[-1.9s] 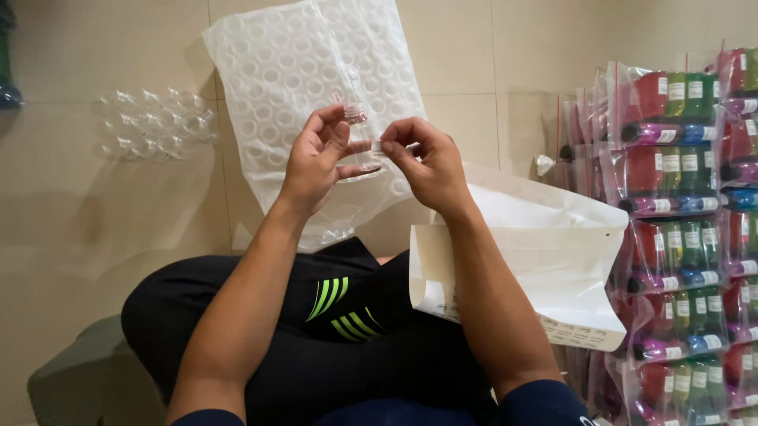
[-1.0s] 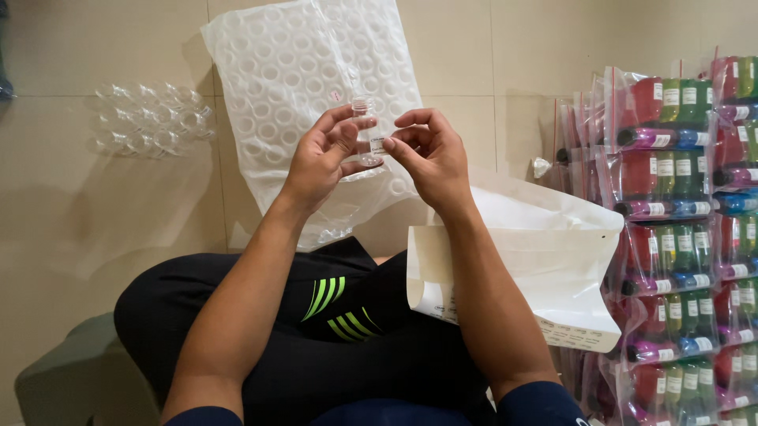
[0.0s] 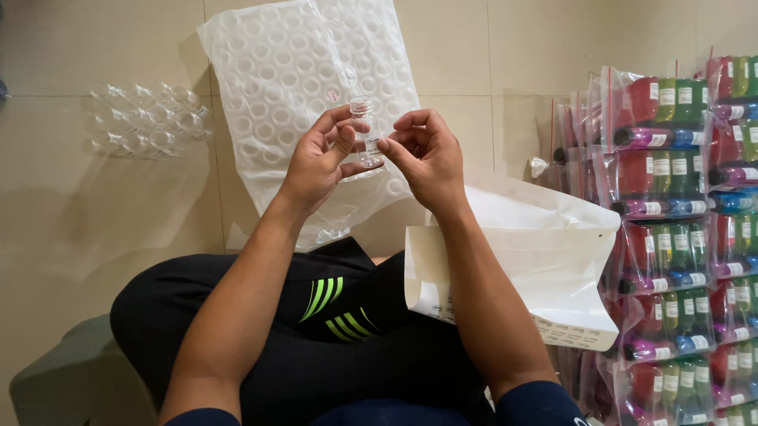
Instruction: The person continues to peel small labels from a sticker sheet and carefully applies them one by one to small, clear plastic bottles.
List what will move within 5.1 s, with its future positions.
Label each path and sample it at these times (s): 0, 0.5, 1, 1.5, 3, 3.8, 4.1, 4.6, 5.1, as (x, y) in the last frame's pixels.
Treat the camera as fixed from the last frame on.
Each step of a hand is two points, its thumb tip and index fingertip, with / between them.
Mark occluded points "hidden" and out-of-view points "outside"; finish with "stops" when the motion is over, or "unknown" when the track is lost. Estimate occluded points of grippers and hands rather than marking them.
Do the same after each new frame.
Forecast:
small clear plastic bottle: (366, 134) (357, 137) (290, 165) (186, 150) (190, 142) hidden hidden hidden hidden
white sticker sheet: (515, 285) (515, 285) (515, 285) (515, 285) (515, 285) (531, 285) (507, 278) (516, 263) (512, 262)
left hand: (349, 126)/(357, 108) (365, 138)/(359, 112) (320, 173)/(301, 137) (205, 160)/(183, 130) (202, 152)/(181, 138) (468, 273)/(461, 266) (466, 298)/(461, 291) (461, 288)/(459, 275) (493, 284)/(478, 278)
right hand: (378, 141)/(398, 126) (366, 146)/(381, 133) (348, 183)/(349, 160) (353, 180)/(357, 170) (356, 178)/(359, 172) (521, 93)/(476, 121) (721, 175)/(725, 168) (562, 316)/(570, 292) (528, 296)/(525, 289)

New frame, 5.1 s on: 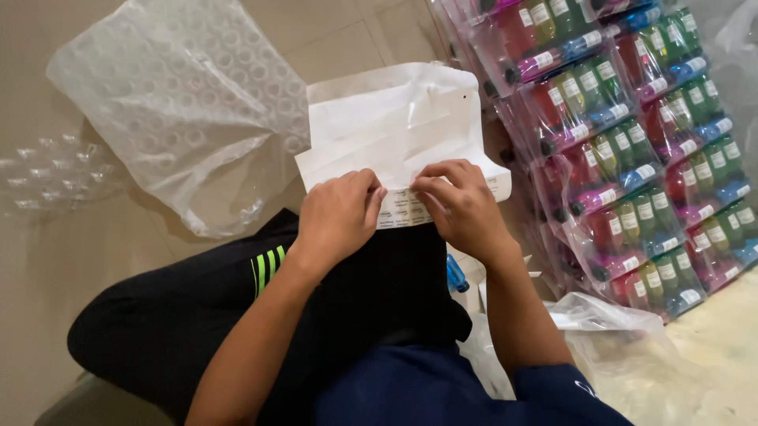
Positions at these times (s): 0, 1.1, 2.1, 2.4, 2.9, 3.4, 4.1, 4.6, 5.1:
small clear plastic bottle: hidden hidden hidden (206, 156) (192, 134) (195, 129) (208, 126) stops
white sticker sheet: (400, 168) (413, 181) stops
small printed label: hidden (256, 43) (246, 76) (240, 85) (219, 101) (210, 122) (205, 130) stops
left hand: (382, 194)/(371, 195) (354, 197)/(360, 170) (201, 188)/(203, 188) (205, 160)/(206, 156) (186, 130)/(180, 119) (177, 127)/(171, 104) (183, 124)/(195, 105) stops
right hand: (419, 192)/(413, 187) (263, 26)/(267, 23) (247, 64)/(249, 60) (245, 75)/(246, 69) (226, 105)/(215, 91) (215, 119)/(211, 113) (210, 130)/(215, 106) (210, 129)/(219, 108) (212, 129)/(222, 108)

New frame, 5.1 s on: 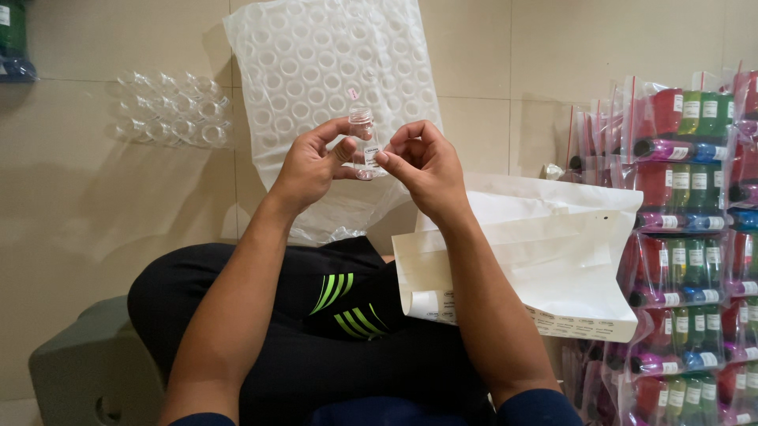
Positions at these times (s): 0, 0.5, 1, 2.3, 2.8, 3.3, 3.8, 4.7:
small clear plastic bottle: (364, 144) (364, 148) (333, 166) (135, 150) stops
white sticker sheet: (514, 275) (514, 275) (514, 275) (514, 275) (496, 283) (508, 277) (504, 274) (501, 272)
left hand: (353, 137)/(363, 122) (371, 151)/(374, 125) (353, 174)/(338, 147) (208, 198)/(218, 193) (441, 298)/(447, 287) (469, 299)/(476, 296) (463, 296)/(469, 292) (405, 231)/(408, 224)
right hand: (378, 156)/(394, 140) (372, 158)/(392, 140) (355, 189)/(357, 163) (377, 156)/(382, 155) (626, 173)/(642, 160) (509, 317)/(516, 298) (509, 318)/(504, 314) (476, 139)/(482, 144)

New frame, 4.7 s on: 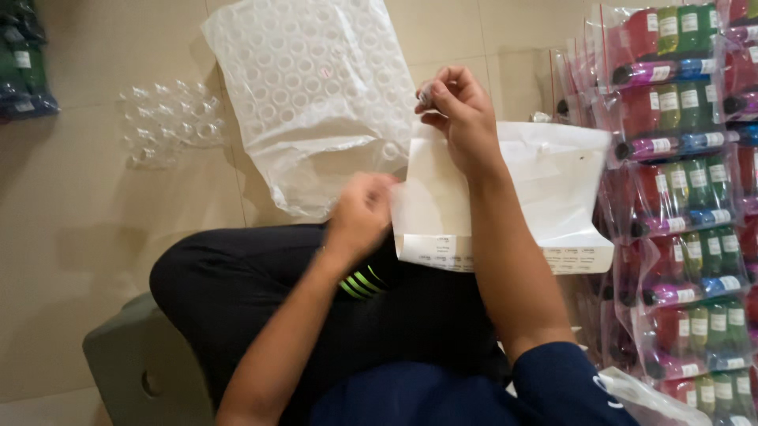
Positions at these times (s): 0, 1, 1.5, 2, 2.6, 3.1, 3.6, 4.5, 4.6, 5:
small clear plastic bottle: hidden (324, 129) (344, 126) (349, 123) (351, 122) (350, 123) (348, 123) (348, 126) (348, 127) (335, 130)
small printed label: (424, 97) (368, 122) (361, 132) (356, 130) (356, 132) (356, 132) (352, 133) (354, 138) hidden hidden
left hand: (390, 188)/(394, 183) (317, 124)/(315, 107) (335, 126)/(337, 112) (338, 123)/(343, 110) (336, 123)/(346, 110) (336, 123)/(344, 110) (335, 125)/(344, 112) (349, 133)/(348, 114) (345, 128)/(352, 116) (352, 142)/(343, 118)
right hand: (433, 84)/(440, 88) (373, 120)/(367, 106) (369, 128)/(370, 121) (362, 129)/(364, 118) (361, 129)/(375, 114) (361, 129)/(376, 115) (359, 129)/(376, 118) (357, 131)/(375, 120) (354, 133)/(373, 120) (348, 145)/(356, 126)

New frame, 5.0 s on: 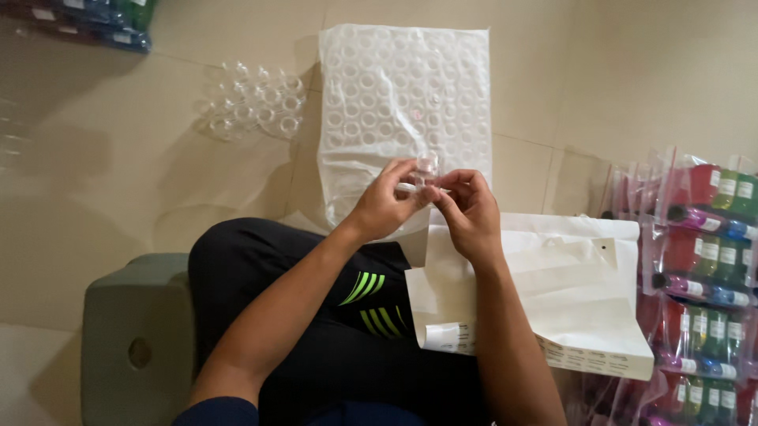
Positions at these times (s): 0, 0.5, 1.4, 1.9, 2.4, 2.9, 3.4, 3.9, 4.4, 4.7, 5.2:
small clear plastic bottle: (423, 173) (241, 142) (241, 134) (247, 137) stops
white sticker sheet: (533, 303) (533, 303) (533, 303) (533, 303) (528, 302) (524, 289) (530, 292) (526, 290) (530, 292) (532, 292) (529, 312)
left hand: (439, 191)/(433, 165) (251, 157)/(239, 127) (241, 147)/(234, 126) (246, 149)/(232, 123) (457, 344)/(468, 293) (467, 299)/(477, 284) (521, 313)/(519, 300) (520, 315)/(513, 306) (522, 315)/(512, 308) (518, 317)/(515, 309) (525, 334)/(525, 337)
right hand: (432, 191)/(444, 176) (420, 196)/(428, 182) (420, 200)/(425, 191) (422, 199)/(426, 190) (536, 161)/(527, 161) (591, 348)/(601, 329) (554, 335)/(554, 325) (550, 335)/(552, 325) (547, 335)/(549, 330) (554, 337)/(552, 341) (633, 239)/(637, 249)

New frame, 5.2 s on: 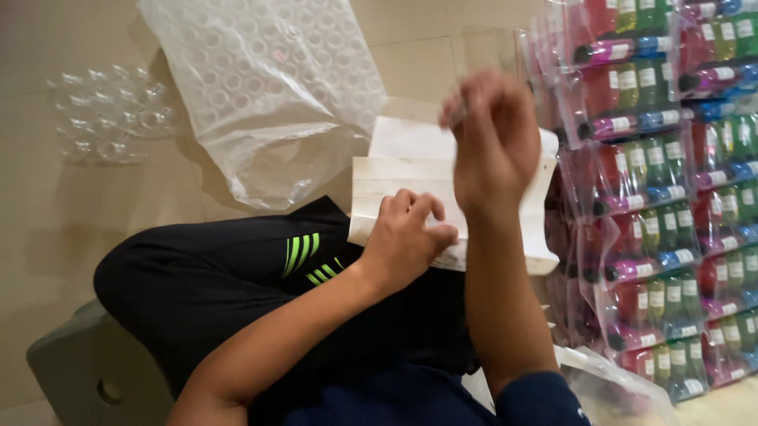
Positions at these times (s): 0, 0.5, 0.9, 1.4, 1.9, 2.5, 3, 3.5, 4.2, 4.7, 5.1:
small clear plastic bottle: hidden hidden hidden (299, 152) (264, 100) (266, 91) (288, 95) (297, 94) (303, 93) stops
small printed label: (457, 112) (399, 54) (383, 64) (381, 71) (368, 74) (336, 96) (311, 104) stops
left hand: (450, 236)/(450, 239) (310, 177)/(305, 191) (290, 141)/(285, 154) (301, 162)/(312, 149) (264, 120)/(241, 83) (242, 75)/(253, 55) (277, 87)/(279, 53) (287, 94)/(294, 74) (289, 95)/(299, 76) stops
right hand: (472, 96)/(480, 106) (410, 45)/(413, 49) (393, 52)/(396, 55) (391, 60)/(394, 57) (373, 70)/(378, 58) (340, 88)/(343, 81) (312, 99)/(320, 73) (316, 94)/(318, 87) (315, 96)/(318, 87) stops

